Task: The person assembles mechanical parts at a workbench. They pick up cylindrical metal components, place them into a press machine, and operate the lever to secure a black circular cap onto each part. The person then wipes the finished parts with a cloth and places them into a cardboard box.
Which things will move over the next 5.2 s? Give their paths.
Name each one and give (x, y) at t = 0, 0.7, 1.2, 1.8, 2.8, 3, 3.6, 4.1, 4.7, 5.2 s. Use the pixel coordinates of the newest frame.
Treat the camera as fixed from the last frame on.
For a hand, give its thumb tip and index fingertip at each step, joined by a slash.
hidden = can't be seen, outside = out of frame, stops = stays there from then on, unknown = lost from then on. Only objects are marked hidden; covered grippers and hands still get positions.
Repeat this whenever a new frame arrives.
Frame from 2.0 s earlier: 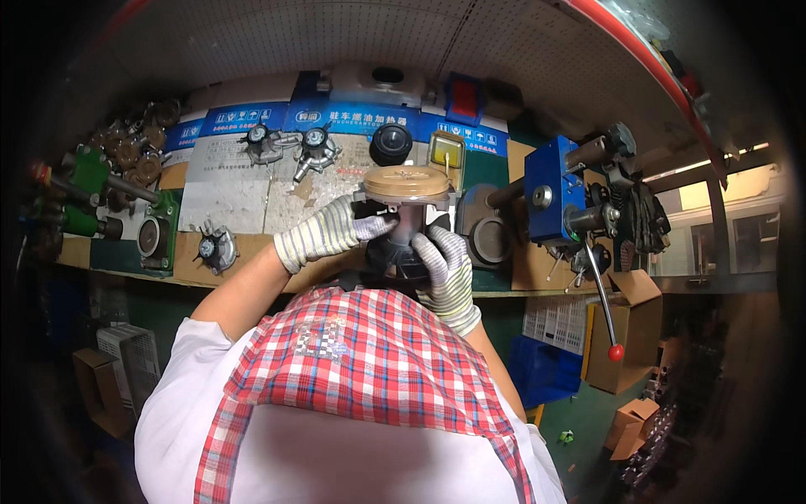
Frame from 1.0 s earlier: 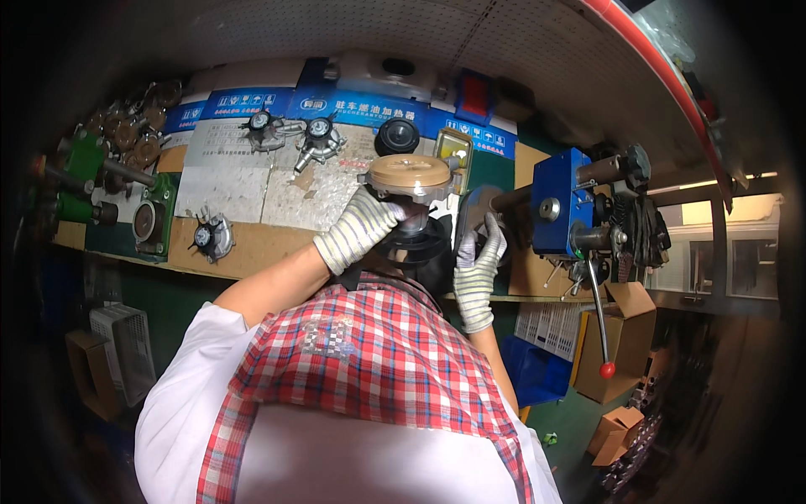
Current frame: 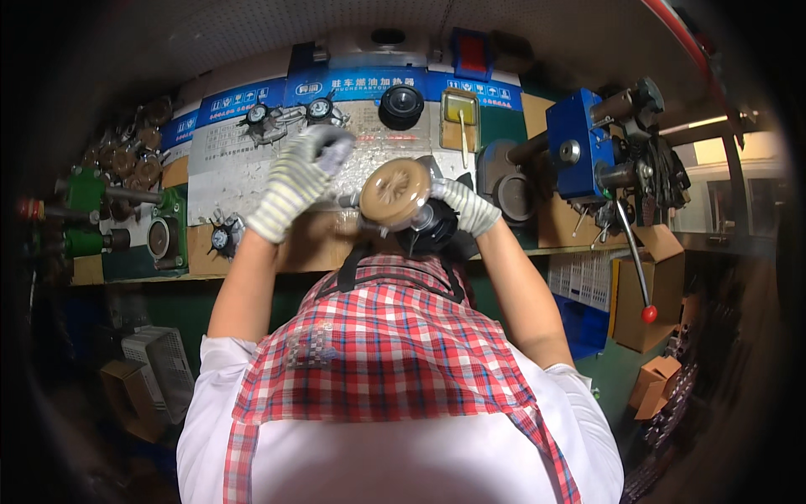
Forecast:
metal blower assembly with tan impeller and black cap: (403, 205) (360, 219) (360, 214) (360, 208) (374, 219) (378, 222) (364, 216) (363, 194) (352, 193) (333, 195)
dark gray cloth: (447, 208) (443, 208) (323, 215) (347, 190) (350, 202) (379, 211) (432, 201) (413, 199) stops
left hand: (349, 142)/(346, 137) (341, 188)/(346, 205) (267, 162)/(268, 161) (341, 178)/(341, 199) (348, 185)/(338, 173) (387, 207)/(383, 178) (333, 206)/(360, 198) (365, 197)/(386, 173) (337, 201)/(374, 164) (304, 178)/(359, 141)
right hand: (422, 194)/(406, 186) (459, 193)/(474, 188) (362, 199)/(389, 166) (387, 181)/(379, 203) (356, 207)/(370, 184) (375, 228)/(381, 205) (458, 248)/(474, 230) (448, 240)/(467, 219) (377, 250)/(410, 177) (432, 207)/(434, 194)

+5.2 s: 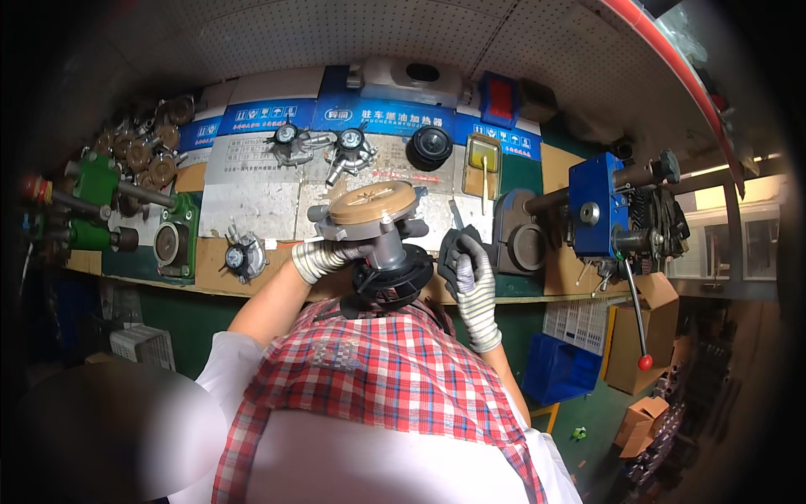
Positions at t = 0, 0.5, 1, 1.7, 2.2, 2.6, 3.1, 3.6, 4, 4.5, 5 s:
metal blower assembly with tan impeller and black cap: (380, 239) (383, 240) (383, 239) (374, 225) (357, 253) (366, 256) (364, 243) (363, 236) (362, 238) (369, 272) (362, 251)
dark gray cloth: (457, 256) (457, 256) (457, 256) (462, 258) (452, 257) (371, 295) (361, 260) (359, 250) (359, 256) (398, 238) (473, 247)
left hand: (356, 220)/(409, 188) (375, 241)/(405, 194) (365, 204)/(406, 195) (377, 234)/(378, 216) (331, 238)/(352, 238) (365, 264)/(361, 232) (355, 215)/(344, 223) (344, 220)/(342, 237) (347, 228)/(340, 241) (372, 221)/(367, 190) (326, 238)/(357, 231)
right hand: (460, 256)/(461, 242) (417, 284)/(442, 227) (455, 251)/(461, 234) (486, 245)/(497, 236) (479, 244)/(477, 236) (382, 273)/(375, 235) (391, 216)/(389, 236) (379, 219)/(375, 234) (377, 223)/(373, 235) (455, 231)/(443, 235) (499, 285)/(511, 284)

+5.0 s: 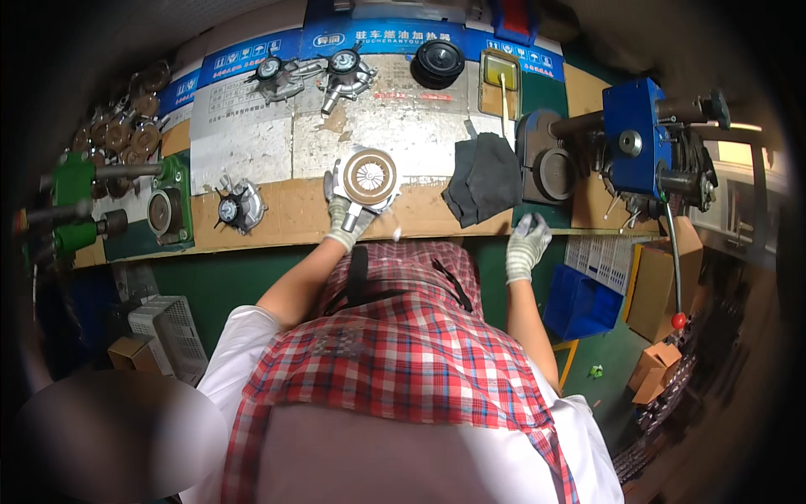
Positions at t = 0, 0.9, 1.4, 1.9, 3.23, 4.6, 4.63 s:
metal blower assembly with tan impeller and black cap: (370, 181) (434, 183) (480, 192) (502, 195) (603, 201) hidden hidden
metal motor housing with black spoked ring: (238, 207) (238, 207) (238, 207) (238, 207) (233, 198) (419, 179) (420, 175)
thin white brush: (505, 103) (505, 103) (505, 103) (505, 103) (505, 103) (493, 111) (491, 113)
left hand: (329, 171)/(364, 160) (416, 194)/(430, 149) (486, 188)/(514, 135) (493, 170)/(491, 122) (230, 191)/(197, 197) (426, 187)/(424, 166) (429, 183)/(427, 162)
right hand: (525, 216)/(538, 216) (451, 270)/(494, 188) (527, 249)/(537, 187) (545, 266)/(559, 198) (610, 215)/(599, 216) (508, 140)/(505, 135) (507, 143)/(504, 136)

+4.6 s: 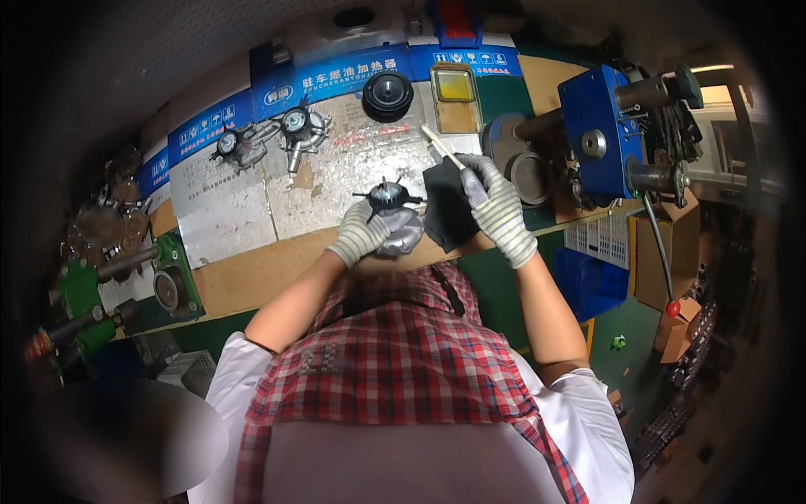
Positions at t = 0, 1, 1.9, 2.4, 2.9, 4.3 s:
metal motor housing with black spoked ring: (393, 217) (388, 231) (374, 227) (315, 215) (306, 204) (538, 236)
thin white brush: (443, 147) (409, 204) (407, 187) (465, 112) (466, 123) (466, 123)
black circular cap: (388, 93) (388, 93) (388, 93) (388, 93) (390, 92) (521, 191)
left hand: (403, 222)/(398, 201) (393, 239)/(386, 202) (395, 232)/(387, 221) (322, 226)/(335, 218) (326, 212)/(318, 197) (520, 233)/(500, 222)
right hand: (466, 173)/(463, 165) (430, 220)/(430, 210) (437, 193)/(435, 188) (468, 121)/(479, 124) (387, 107)/(383, 87) (532, 207)/(533, 175)

